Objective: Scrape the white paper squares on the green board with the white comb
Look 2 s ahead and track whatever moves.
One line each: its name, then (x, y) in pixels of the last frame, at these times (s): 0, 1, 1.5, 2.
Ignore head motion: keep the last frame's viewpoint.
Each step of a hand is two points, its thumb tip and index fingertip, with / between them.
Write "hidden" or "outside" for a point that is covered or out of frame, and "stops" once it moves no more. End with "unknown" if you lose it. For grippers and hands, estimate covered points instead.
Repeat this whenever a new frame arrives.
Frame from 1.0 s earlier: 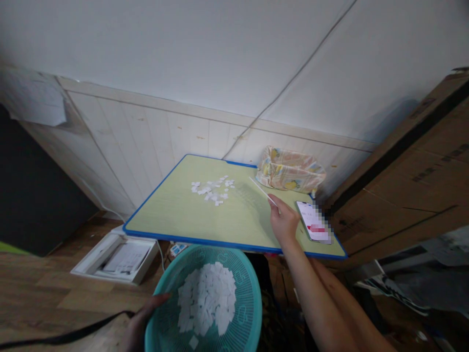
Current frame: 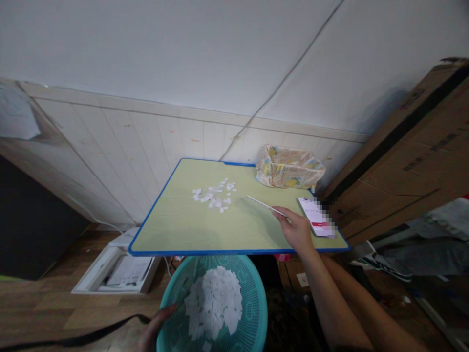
teal plastic basket of paper squares: (213, 307) (226, 318) (223, 326) (227, 330)
left hand: (180, 307)/(180, 307) (194, 316)/(191, 310) (189, 320)/(186, 322) (194, 322)/(189, 320)

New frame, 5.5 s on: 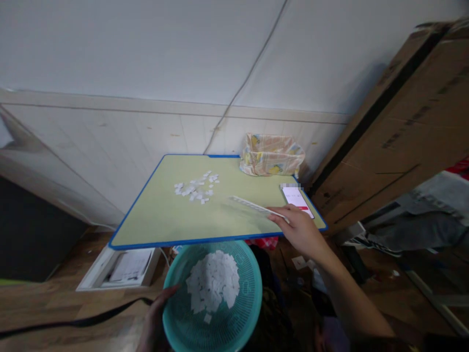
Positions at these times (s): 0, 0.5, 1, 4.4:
white comb: (256, 207) (279, 192) (253, 203) (238, 190)
teal plastic basket of paper squares: (213, 296) (210, 301) (207, 311) (207, 293)
left hand: (179, 288)/(177, 287) (174, 294)/(172, 293) (169, 307)/(169, 307) (170, 301)/(174, 295)
right hand: (271, 217)/(264, 211) (292, 198)/(291, 196) (269, 212)/(263, 205) (248, 180)/(249, 180)

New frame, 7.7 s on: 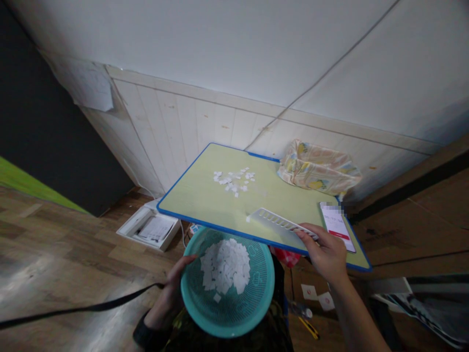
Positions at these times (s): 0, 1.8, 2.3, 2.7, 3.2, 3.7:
white comb: (282, 225) (264, 211) (266, 212) (265, 218) stops
single white paper square: (248, 218) (235, 208) (233, 219) stops
right hand: (299, 233)/(297, 230) (281, 214)/(279, 211) (282, 216)/(279, 213) (282, 220)/(278, 219) (278, 224)/(279, 218) (275, 226)/(271, 224)

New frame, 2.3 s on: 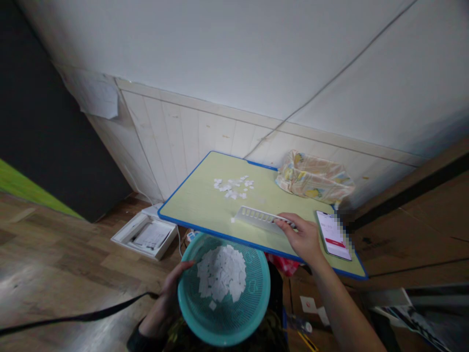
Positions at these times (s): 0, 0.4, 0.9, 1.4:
right hand: (280, 222)/(278, 220) (280, 227)/(277, 226) (276, 231)/(277, 225) (274, 233)/(269, 231)

